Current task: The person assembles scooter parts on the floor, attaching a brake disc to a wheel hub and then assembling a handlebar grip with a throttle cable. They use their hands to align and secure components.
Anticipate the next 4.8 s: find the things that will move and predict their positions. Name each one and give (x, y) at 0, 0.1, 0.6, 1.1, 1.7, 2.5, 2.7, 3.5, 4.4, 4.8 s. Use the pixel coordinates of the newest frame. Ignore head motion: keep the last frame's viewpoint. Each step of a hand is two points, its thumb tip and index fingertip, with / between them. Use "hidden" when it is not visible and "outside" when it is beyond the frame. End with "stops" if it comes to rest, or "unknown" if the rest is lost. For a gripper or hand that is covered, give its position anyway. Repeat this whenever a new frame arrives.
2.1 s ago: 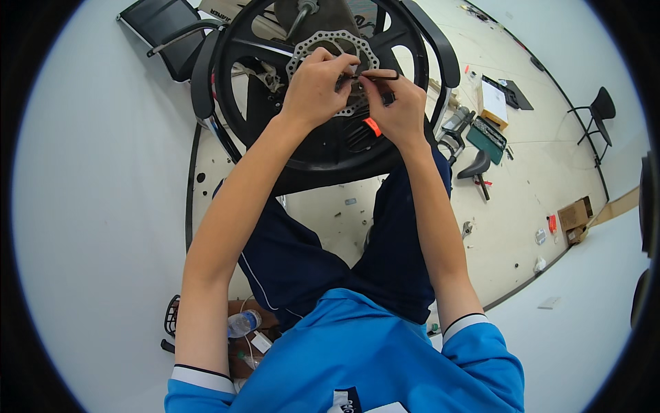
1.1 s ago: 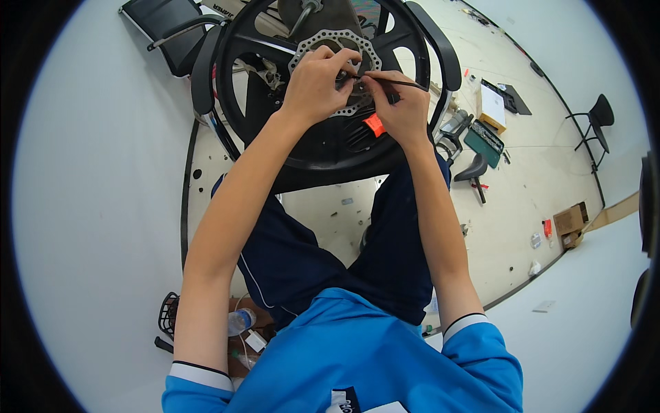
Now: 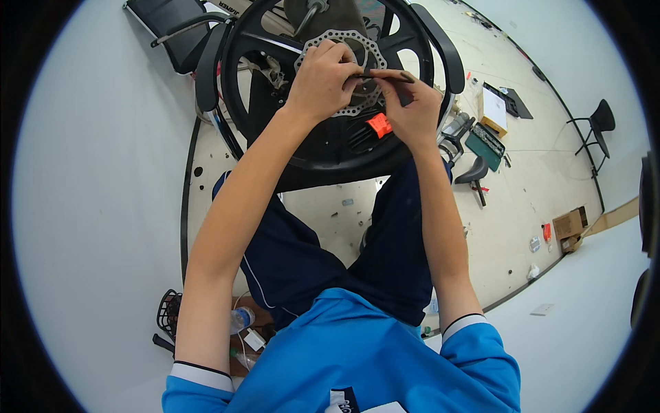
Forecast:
right hand: (381, 82)/(377, 71) (382, 83)/(376, 71) (380, 81)/(380, 75) (376, 74)/(377, 67) (384, 75)/(381, 65) (379, 77)/(380, 68) (377, 75)/(381, 68) (375, 78)/(372, 62) (372, 70)/(379, 69) (378, 72)/(382, 65)

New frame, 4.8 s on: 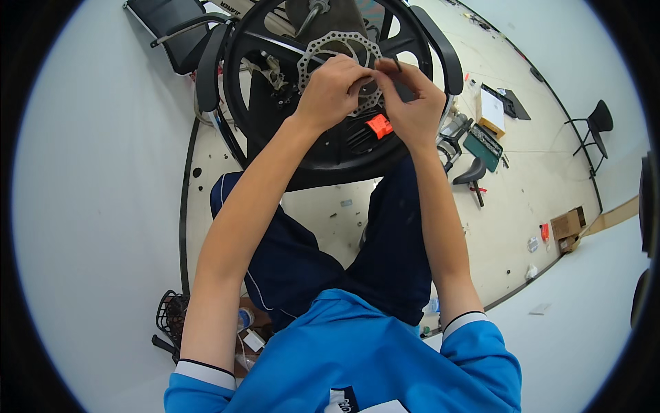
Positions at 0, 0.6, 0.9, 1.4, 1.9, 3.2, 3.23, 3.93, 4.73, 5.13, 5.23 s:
black hex key: (384, 66) (387, 70) (384, 67) (382, 72) (381, 71) (379, 73) (379, 73) (372, 98) hidden hidden hidden
left hand: (364, 80)/(368, 74) (367, 78)/(368, 70) (359, 79)/(370, 73) (365, 81)/(370, 72) (367, 79)/(372, 70) (360, 82)/(356, 79) (360, 82)/(356, 79) (355, 87)/(356, 80) (300, 88)/(285, 72) (308, 44)/(316, 67) (305, 47)/(310, 74)
right hand: (379, 72)/(382, 66) (377, 70)/(381, 64) (368, 71)/(377, 65) (374, 75)/(381, 68) (377, 75)/(380, 67) (382, 77)/(383, 67) (383, 75)/(384, 65) (372, 94)/(383, 109) (369, 72)/(396, 100) (356, 48)/(367, 71) (352, 49)/(367, 73)

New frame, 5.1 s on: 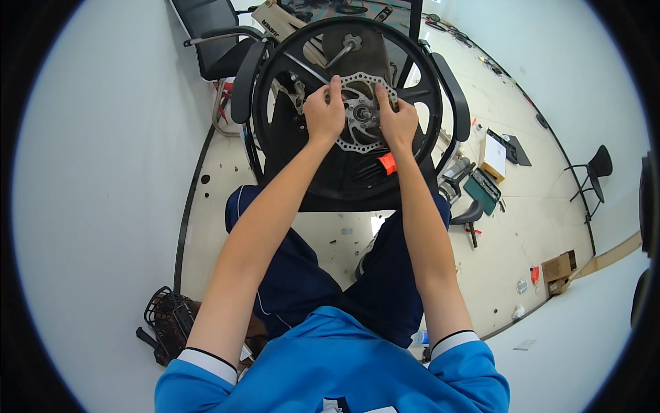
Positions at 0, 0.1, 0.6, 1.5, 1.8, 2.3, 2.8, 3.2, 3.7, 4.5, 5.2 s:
black spoked wheel with brake disc: (357, 112) (356, 114) (408, 80) (498, 264) (443, 290) (427, 298) (448, 306) hidden hidden hidden hidden
left hand: (338, 78)/(341, 101) (336, 81)/(335, 106) (354, 34)/(365, 77) (296, 203)/(300, 211) (299, 205)/(302, 213) (301, 208)/(303, 213) (288, 216)/(292, 222) (207, 225)/(220, 230) (142, 277)/(146, 281) (165, 336)/(159, 340) (151, 323)/(147, 330)
right hand: (380, 89)/(385, 110) (376, 89)/(385, 113) (438, 53)/(447, 82) (498, 250)/(508, 259) (443, 277)/(455, 284) (428, 284)/(436, 291) (461, 263)/(465, 263) (447, 258)/(447, 265) (449, 272)/(448, 280) stops

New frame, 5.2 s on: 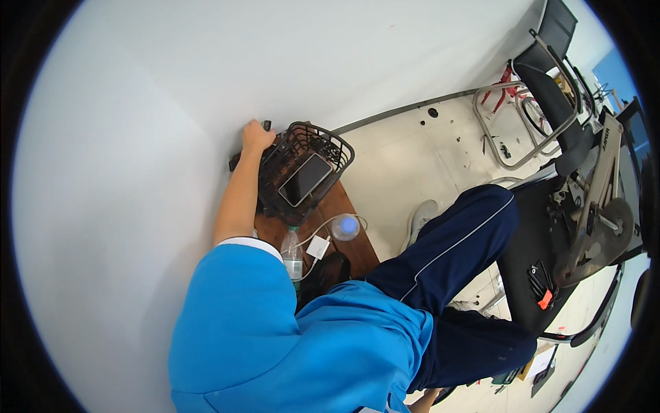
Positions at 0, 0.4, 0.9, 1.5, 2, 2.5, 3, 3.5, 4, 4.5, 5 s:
black hex key: hidden hidden hidden (558, 302) (581, 276) (589, 243) (580, 265) (574, 267) (584, 267) (598, 281) (548, 252)
black handlebar with grip: (258, 151) (253, 140) (307, 24) (566, 270) (563, 247) (570, 233) (549, 249) (528, 272) (550, 264) (551, 270) (570, 227)
silver brake lever: hidden (270, 114) outside (552, 286) (568, 267) (579, 253) (564, 277) (560, 286) (572, 272) (591, 281) (551, 255)
silver bell cap: hidden hidden hidden (572, 269) (577, 247) (580, 230) (573, 248) (559, 262) (573, 247) (568, 256) (570, 228)
left hand: (270, 132)/(258, 130) (257, 114)/(247, 121) outside (569, 261)/(565, 255) (567, 252)/(568, 244) (573, 241)/(584, 230) (563, 255)/(580, 238) (552, 274)/(576, 259) (566, 267)/(582, 254) (561, 271)/(573, 263) (575, 233)/(578, 217)
right hand: (446, 377)/(434, 379) (443, 377)/(431, 379) (475, 380)/(463, 379) (548, 305)/(558, 290) (575, 274)/(571, 261) (586, 250)/(574, 243) (569, 273)/(566, 259) (562, 287)/(560, 268) (566, 273)/(577, 258) (593, 278)/(586, 271) (548, 259)/(551, 255)

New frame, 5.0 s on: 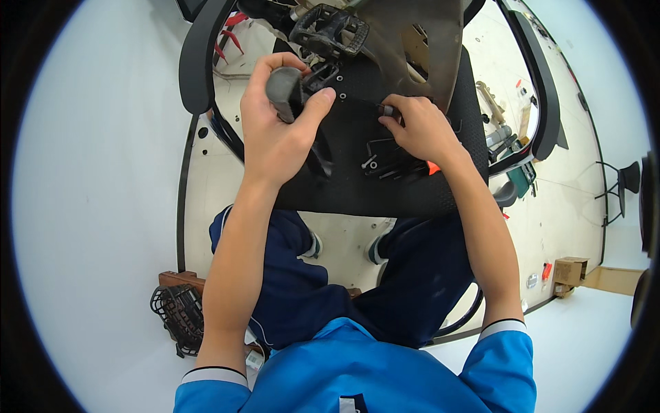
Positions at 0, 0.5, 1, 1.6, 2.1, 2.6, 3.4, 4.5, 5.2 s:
black hex key: (377, 114) (378, 129) hidden hidden hidden hidden hidden hidden hidden
black handlebar with grip: (301, 114) (281, 119) (293, 108) (332, 108) (350, 122) (348, 125) (358, 154) (372, 169) (371, 136)
silver brake lever: (387, 109) (368, 114) (367, 116) hidden hidden (371, 115) stops
silver bell cap: (317, 102) (275, 78) (299, 69) (373, 117) (395, 128) (406, 137) hidden hidden hidden
left hand: (332, 92)/(310, 69) (305, 97)/(296, 61) (313, 96)/(300, 56) (334, 96)/(351, 98) (336, 86)/(360, 116) (333, 93)/(357, 123) (404, 201)/(367, 116) (391, 177)/(378, 155) (378, 119)/(383, 124)
right hand: (385, 121)/(386, 109) (386, 132)/(393, 127) (371, 117)/(370, 103) (374, 100)/(367, 116) (366, 106)/(380, 112) (373, 118)/(382, 117) (363, 115)/(350, 139) (391, 143)/(377, 164) (393, 129)/(397, 138)

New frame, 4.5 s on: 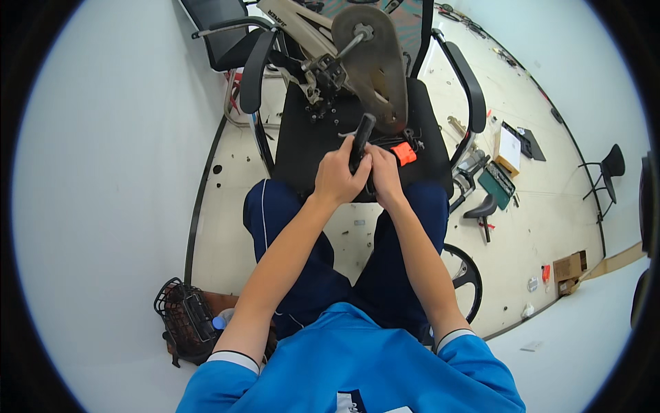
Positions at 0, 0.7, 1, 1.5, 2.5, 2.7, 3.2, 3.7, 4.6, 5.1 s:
black handlebar with grip: (357, 157) (355, 141) (356, 141) (339, 144) (309, 102) (300, 109) (298, 115) (327, 137) (322, 109) (321, 116)
left hand: (368, 155)/(359, 147) (358, 127)/(363, 135) (358, 131)/(360, 137) (348, 135)/(350, 141) (313, 92)/(320, 102) (301, 94)/(307, 99) (298, 103)/(302, 110) (325, 83)/(333, 94) (325, 94)/(329, 101) (328, 101)/(332, 106)
right hand: (368, 140)/(360, 157) (368, 132)/(373, 143) (369, 134)/(372, 144) (412, 121)/(409, 137) (371, 141)/(373, 135) (378, 136)/(382, 132) (398, 143)/(399, 137) (364, 218)/(363, 213) (333, 226)/(332, 216) (377, 137)/(374, 129)

